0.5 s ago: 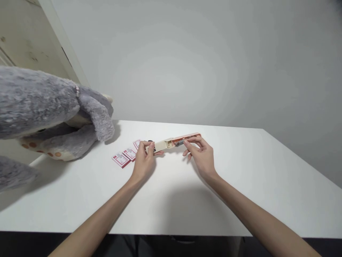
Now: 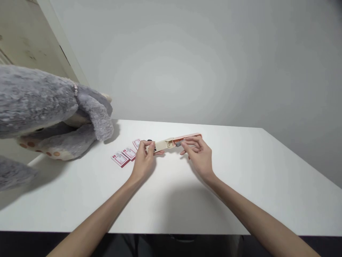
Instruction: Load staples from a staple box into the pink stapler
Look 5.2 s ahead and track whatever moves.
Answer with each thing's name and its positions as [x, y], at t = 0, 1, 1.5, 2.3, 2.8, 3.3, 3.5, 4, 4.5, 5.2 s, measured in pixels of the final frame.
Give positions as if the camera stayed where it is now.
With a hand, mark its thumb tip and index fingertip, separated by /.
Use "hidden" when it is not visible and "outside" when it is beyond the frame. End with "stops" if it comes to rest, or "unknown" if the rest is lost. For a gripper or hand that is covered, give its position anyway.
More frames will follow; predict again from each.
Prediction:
pink stapler: [174, 142] [174, 143] [174, 143] [181, 153] [182, 157] [179, 156] [179, 157] [178, 158] [176, 153] [182, 151]
strip of staples: [178, 144] [179, 140] [179, 140] [179, 153] hidden hidden hidden hidden hidden hidden
left hand: [156, 141]/[153, 145] [157, 141]/[154, 147] [157, 141]/[154, 147] [174, 156]/[169, 153] [176, 162]/[173, 157] [177, 164]/[173, 159] [177, 165]/[173, 160] [177, 165]/[173, 160] [173, 159]/[170, 151] [146, 156]/[141, 147]
right hand: [182, 142]/[186, 142] [200, 130]/[193, 134] [203, 131]/[195, 134] [186, 143]/[188, 143] [185, 144]/[184, 144] [181, 149]/[177, 148] [179, 151]/[176, 149] [175, 156]/[173, 152] [175, 154]/[173, 151] [179, 151]/[177, 147]

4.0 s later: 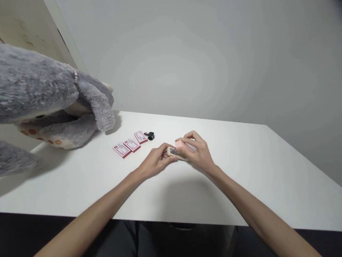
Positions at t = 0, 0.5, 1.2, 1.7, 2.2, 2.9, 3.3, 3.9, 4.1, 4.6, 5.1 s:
pink stapler: [180, 150] [177, 146] [183, 144] [182, 151] [181, 168] [183, 173] stops
red and white staple box: [121, 150] [121, 150] [117, 148] [122, 160] [164, 184] [172, 190] stops
red and white staple box: [131, 145] [131, 145] [133, 150] [134, 153] [172, 181] [170, 190] stops
red and white staple box: [141, 137] [141, 137] [141, 137] [141, 137] [141, 137] [141, 137] [141, 137] [143, 153] [157, 165] [171, 175] [171, 175]
small black clip: [150, 136] [150, 136] [150, 136] [150, 136] [150, 136] [150, 136] [150, 136] [150, 136] [150, 136] [150, 136] [162, 143]
left hand: [178, 157]/[174, 153] [174, 151]/[171, 143] [147, 148]/[142, 138] [142, 164]/[132, 150] [166, 195]/[168, 172] [176, 196]/[169, 161] [157, 164]/[151, 144] [147, 158]/[146, 149] [158, 176]/[155, 154] [158, 160]/[155, 143] [158, 151]/[163, 142]
right hand: [176, 148]/[175, 144] [177, 146]/[174, 143] [180, 144]/[179, 140] [186, 151]/[183, 142] [184, 176]/[182, 158] [194, 178]/[186, 162] stops

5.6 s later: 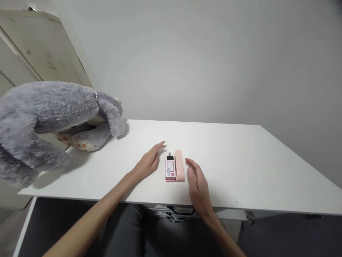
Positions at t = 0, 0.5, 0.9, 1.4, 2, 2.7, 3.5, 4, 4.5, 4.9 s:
pink stapler: [180, 166] [180, 166] [181, 166] [220, 163] [250, 162] [255, 162] stops
red and white staple box: [170, 178] [170, 178] [172, 180] [211, 172] [244, 170] stops
red and white staple box: [170, 181] [170, 181] [172, 179] [210, 174] [244, 173] stops
red and white staple box: [170, 168] [170, 168] [171, 171] [211, 164] [243, 163] [249, 165] stops
small black clip: [170, 157] [170, 157] [169, 158] [203, 154] [233, 154] stops
left hand: [158, 156]/[165, 144] [124, 154]/[124, 145] [122, 156]/[123, 147] [122, 155]/[124, 147] [123, 153]/[124, 146] [124, 153]/[126, 147] [129, 154]/[130, 147] stops
right hand: [190, 170]/[186, 160] [137, 180]/[138, 166] [147, 160]/[156, 150] [184, 154]/[187, 146] [214, 149]/[214, 141] [200, 174]/[199, 163] outside unknown

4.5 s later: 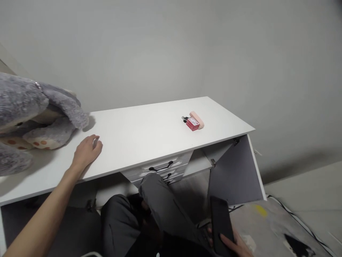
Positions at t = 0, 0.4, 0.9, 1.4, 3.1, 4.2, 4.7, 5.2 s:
pink stapler: [197, 119] [197, 119] [197, 119] [197, 119] [197, 119] [181, 119] [152, 128] [148, 130]
red and white staple box: [192, 125] [192, 125] [192, 125] [192, 125] [192, 125] [176, 127] [146, 136] [138, 134]
red and white staple box: [192, 127] [192, 127] [192, 127] [192, 127] [192, 127] [175, 129] [145, 136] [134, 129]
red and white staple box: [193, 121] [193, 121] [193, 121] [193, 121] [193, 121] [177, 123] [145, 131] [137, 130]
small black clip: [185, 119] [185, 119] [185, 119] [185, 119] [185, 119] [173, 120] [144, 125] [139, 126]
black smartphone: [222, 226] [209, 210] [207, 210] [206, 210] outside hidden hidden hidden
left hand: [100, 142]/[99, 137] [101, 142]/[100, 138] [102, 142]/[102, 137] [102, 142]/[102, 137] [99, 141]/[99, 137] [98, 145]/[98, 140] [132, 146]/[130, 136] [141, 145]/[134, 130]
right hand: [223, 234]/[216, 217] [211, 216]/[205, 198] [209, 221]/[203, 199] [210, 222]/[203, 202] [243, 234]/[241, 227] [181, 118]/[180, 118] [152, 127]/[153, 124] [149, 129]/[149, 126]

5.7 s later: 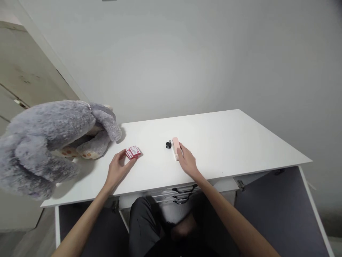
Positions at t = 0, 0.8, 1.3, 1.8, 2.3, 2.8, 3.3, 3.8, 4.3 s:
pink stapler: [176, 148] [177, 147] [179, 146] [176, 149] [171, 157] [171, 161] [170, 161] [171, 160] [173, 158]
red and white staple box: [132, 157] [140, 151] stops
red and white staple box: [135, 150] [130, 154] [126, 155] stops
small black clip: [168, 144] [168, 144] [167, 142] [144, 144] stops
left hand: [135, 158]/[128, 150] [139, 161]/[138, 151] [172, 155]/[175, 144] [155, 154]/[155, 143] [168, 160]/[167, 159] [167, 164]/[165, 163] [167, 164]/[167, 163] [168, 164]/[167, 163] [174, 165]/[172, 163]
right hand: [179, 148]/[176, 144] [177, 150]/[178, 143] [179, 149]/[181, 142] [179, 154]/[178, 147] [170, 161]/[171, 156] [169, 164]/[170, 159] [168, 164]/[170, 160] [169, 163]/[170, 159] [173, 158]/[173, 155]

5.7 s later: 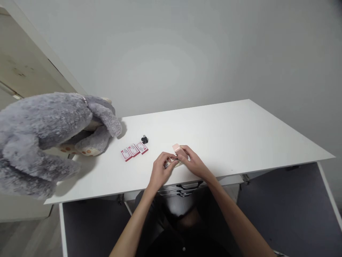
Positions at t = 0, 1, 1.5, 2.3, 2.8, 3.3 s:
pink stapler: [176, 155] [177, 163] [176, 162] [172, 151] [151, 139] [149, 139]
strip of staples: hidden hidden [166, 151] [133, 160] [134, 160] [140, 161]
left hand: [177, 161]/[176, 158] [180, 160]/[181, 161] [161, 148]/[162, 150] [132, 157]/[131, 157] [132, 158]/[132, 158] [139, 161]/[137, 158]
right hand: [178, 155]/[176, 151] [179, 155]/[176, 154] [179, 154]/[177, 154] [174, 153]/[171, 146] [152, 146]/[158, 132] [141, 166]/[139, 159]

